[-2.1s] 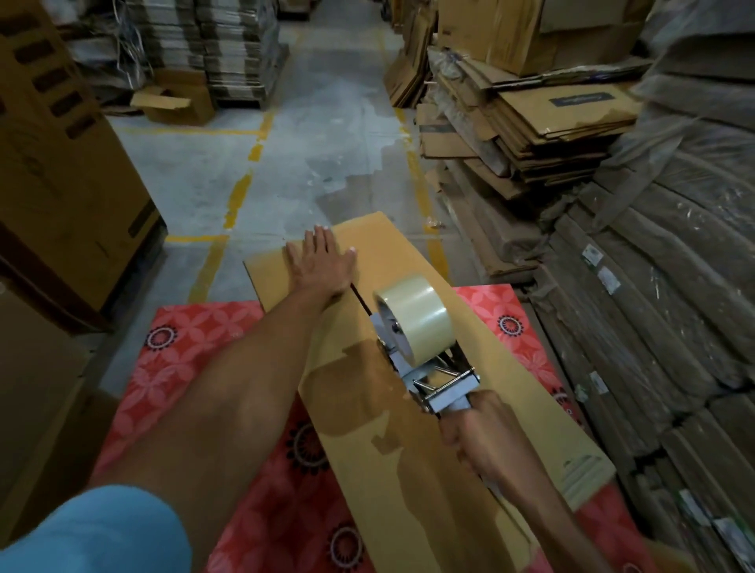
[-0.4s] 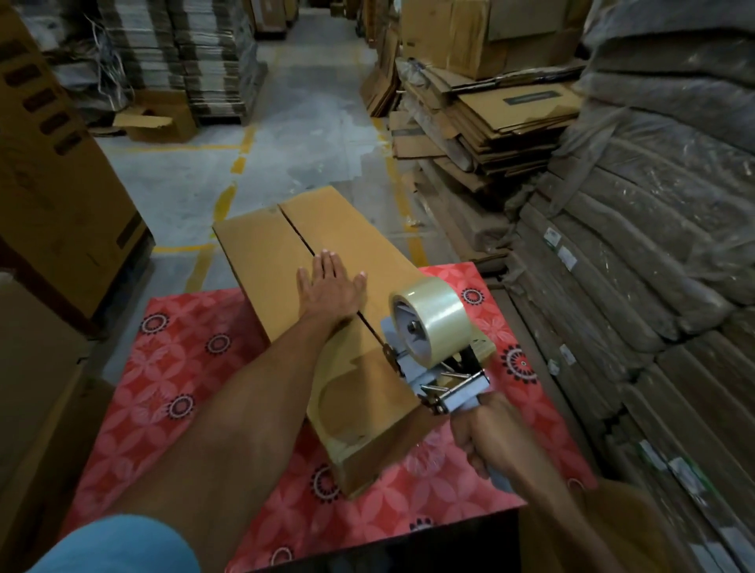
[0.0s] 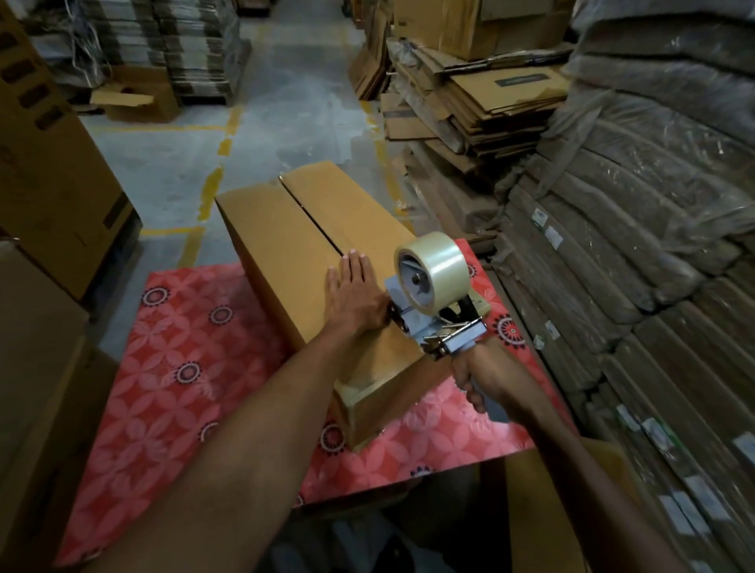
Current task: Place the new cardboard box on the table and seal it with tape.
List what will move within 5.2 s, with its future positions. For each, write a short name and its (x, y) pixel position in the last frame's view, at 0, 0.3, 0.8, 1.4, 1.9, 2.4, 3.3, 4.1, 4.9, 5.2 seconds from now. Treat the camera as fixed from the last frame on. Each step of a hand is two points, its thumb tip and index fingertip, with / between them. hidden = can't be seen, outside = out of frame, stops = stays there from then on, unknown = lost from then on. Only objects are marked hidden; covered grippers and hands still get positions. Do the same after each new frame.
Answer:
long brown cardboard box: (336, 284) (345, 286) (362, 289) (374, 295) (388, 316) (383, 306) (355, 289) (357, 292) (361, 304) (359, 301)
tape dispenser with clear tape roll: (439, 305) (444, 333) (473, 382) (466, 402) (531, 367) (515, 373) (525, 377) stops
right hand: (468, 385)/(470, 385) (481, 383)/(497, 383) (495, 470)/(499, 458) (467, 491)/(472, 481) (520, 415)/(527, 421) (528, 389)/(545, 390) (297, 208)/(300, 190) (327, 268)/(336, 249) (380, 355)/(388, 320) (394, 362)/(397, 334)

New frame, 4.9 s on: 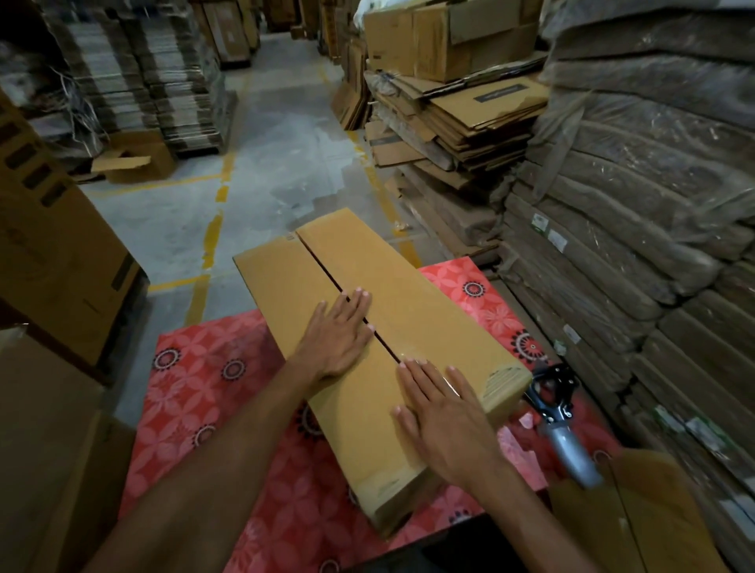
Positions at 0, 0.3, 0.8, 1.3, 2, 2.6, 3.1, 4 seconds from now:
long brown cardboard box: (372, 348) (369, 347) (360, 358) (310, 402) (293, 425) (307, 404) (308, 398) (303, 392)
tape dispenser with clear tape roll: (554, 408) (554, 408) (554, 408) (554, 408) (554, 408) (542, 393) (540, 260) (501, 311)
left hand: (373, 324)/(366, 292) (400, 348)/(385, 306) (382, 354)/(345, 315) (408, 402)/(402, 355) (453, 382)/(430, 333) (478, 376)/(457, 321) (450, 271)/(455, 292) (433, 297)/(445, 294)
right hand: (399, 404)/(402, 363) (414, 410)/(414, 377) (418, 451)/(452, 394) (473, 376)/(482, 340) (495, 342)/(475, 356) (542, 429)/(552, 443) (515, 317)/(518, 326) (478, 369)/(480, 366)

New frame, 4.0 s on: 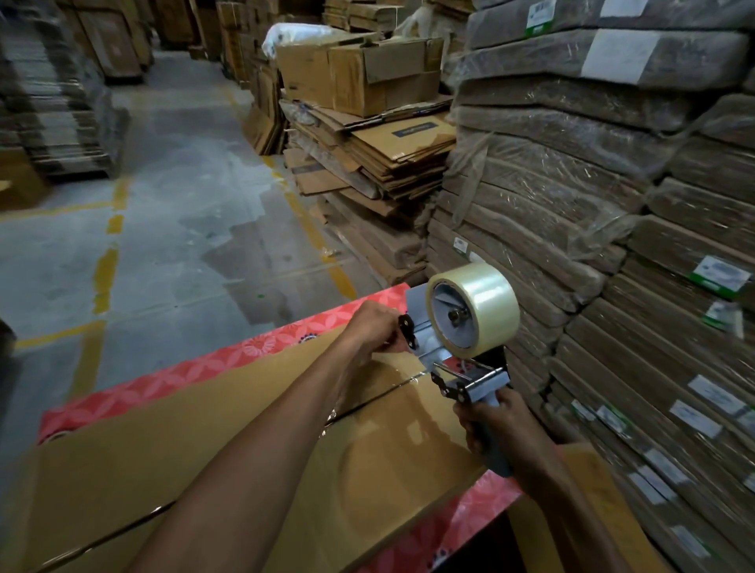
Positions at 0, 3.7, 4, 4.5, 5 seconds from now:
tape dispenser with clear tape roll: (466, 348) (503, 388) (528, 428) (552, 461) (542, 477)
left hand: (395, 338)/(410, 336) (429, 365)/(433, 329) (464, 358)/(452, 351) (483, 383)/(472, 387) (493, 393)/(472, 398)
right hand: (457, 413)/(454, 407) (514, 463)/(522, 466) (546, 513)/(556, 517) (559, 542)/(574, 547) (510, 551)/(522, 555)

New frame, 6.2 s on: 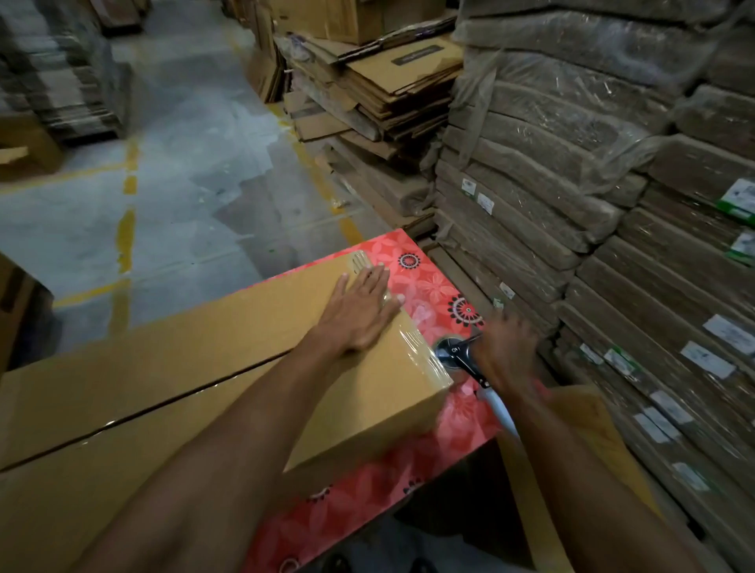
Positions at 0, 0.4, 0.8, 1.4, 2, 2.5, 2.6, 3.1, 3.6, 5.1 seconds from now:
long brown cardboard box: (224, 396) (235, 390) (244, 394) (228, 398) (215, 415) (247, 404) (239, 401) (250, 381) (268, 393) (229, 401)
tape dispenser with clear tape roll: (470, 366) (470, 366) (470, 366) (470, 366) (470, 366) (470, 366) (470, 366) (470, 366) (470, 366) (491, 307)
left hand: (400, 297)/(387, 267) (356, 249)/(360, 252) (359, 245)/(360, 254) (375, 293)/(381, 267) (377, 297)/(360, 266) (194, 330)/(178, 310) (138, 348)/(126, 323) (197, 453)/(185, 456) (258, 377)/(250, 334) (382, 337)/(368, 302)
right hand: (487, 343)/(493, 333) (359, 272)/(359, 250) (363, 297)/(371, 267) (373, 321)/(383, 288) (418, 399)/(453, 364) (254, 489)/(355, 445) (197, 499)/(322, 435) (258, 366)/(278, 352) (269, 547)/(244, 436) (489, 354)/(489, 359)

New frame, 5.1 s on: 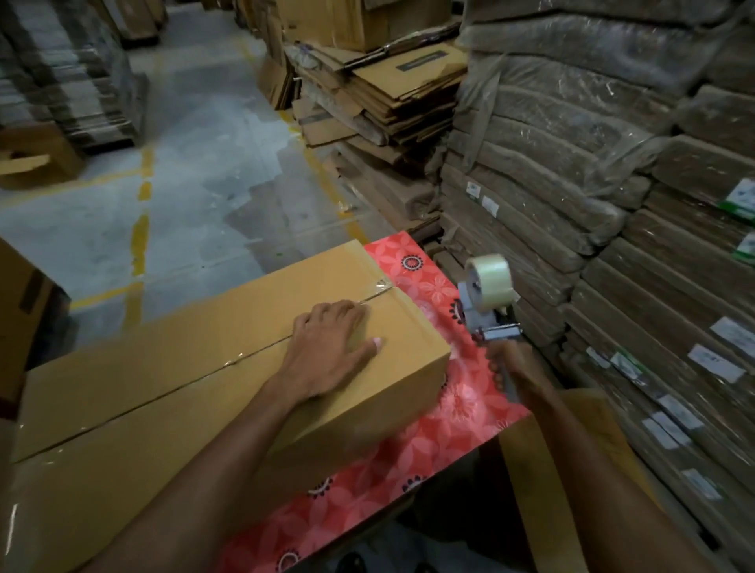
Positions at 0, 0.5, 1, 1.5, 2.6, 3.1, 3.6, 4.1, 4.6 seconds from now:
long brown cardboard box: (230, 396) (215, 382) (215, 382) (215, 382) (259, 362) (252, 369) (243, 376) (236, 386) (227, 396)
tape dispenser with clear tape roll: (488, 307) (409, 259) (395, 272) (393, 265) (384, 249) (380, 242) (410, 282) (431, 303) (443, 315)
left hand: (377, 334)/(365, 301) (362, 266)/(368, 276) (355, 287)/(358, 290) (342, 223)/(341, 229) (348, 230)/(348, 228) unknown
right hand: (485, 353)/(485, 358) (395, 325)/(405, 332) (382, 336)/(389, 331) (391, 319)/(391, 320) (394, 304)/(392, 306) (394, 291)/(398, 301) (421, 336)/(422, 343) (444, 366)/(445, 364) (460, 389)/(459, 398)

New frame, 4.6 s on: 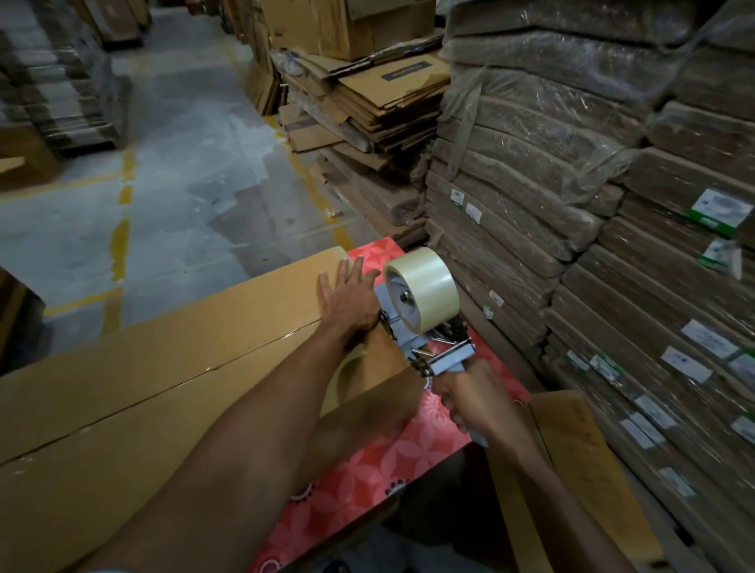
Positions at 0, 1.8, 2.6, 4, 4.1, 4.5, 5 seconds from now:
long brown cardboard box: (206, 402) (208, 408) (213, 398) (174, 406) (173, 404) (168, 405) (175, 418)
tape dispenser with clear tape roll: (422, 319) (479, 452) (458, 372) (475, 364) stops
left hand: (368, 301)/(370, 260) (437, 364)/(422, 349) (412, 319)/(395, 291) (350, 294)/(355, 267) (351, 295)/(357, 268) (376, 322)/(383, 291) (296, 342)/(295, 306)
right hand: (440, 392)/(438, 400) (462, 521)/(461, 525) (451, 378)/(476, 365) (346, 314)/(359, 285) (356, 328)/(371, 297) (377, 350)/(389, 323) (366, 361)/(385, 332)

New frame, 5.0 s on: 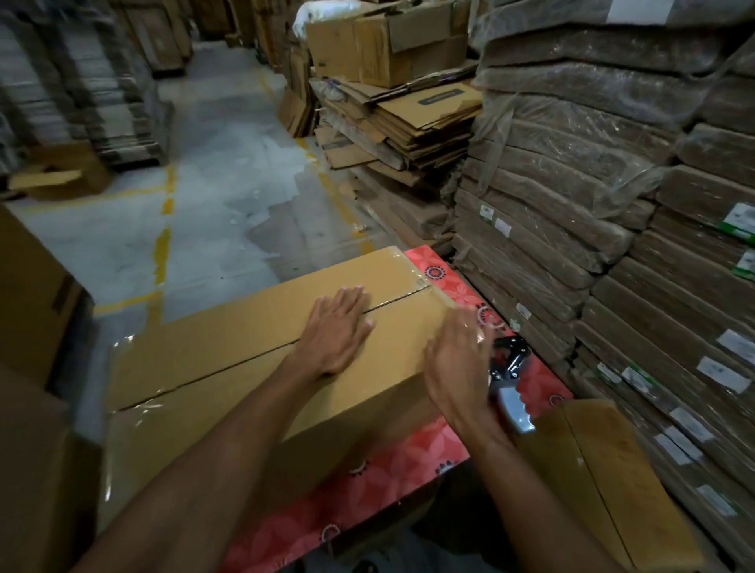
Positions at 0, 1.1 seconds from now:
long brown cardboard box: (277, 372) (303, 373)
left hand: (372, 318)/(367, 290) (160, 368)/(133, 343)
right hand: (434, 337)/(448, 314) (338, 415)/(359, 382)

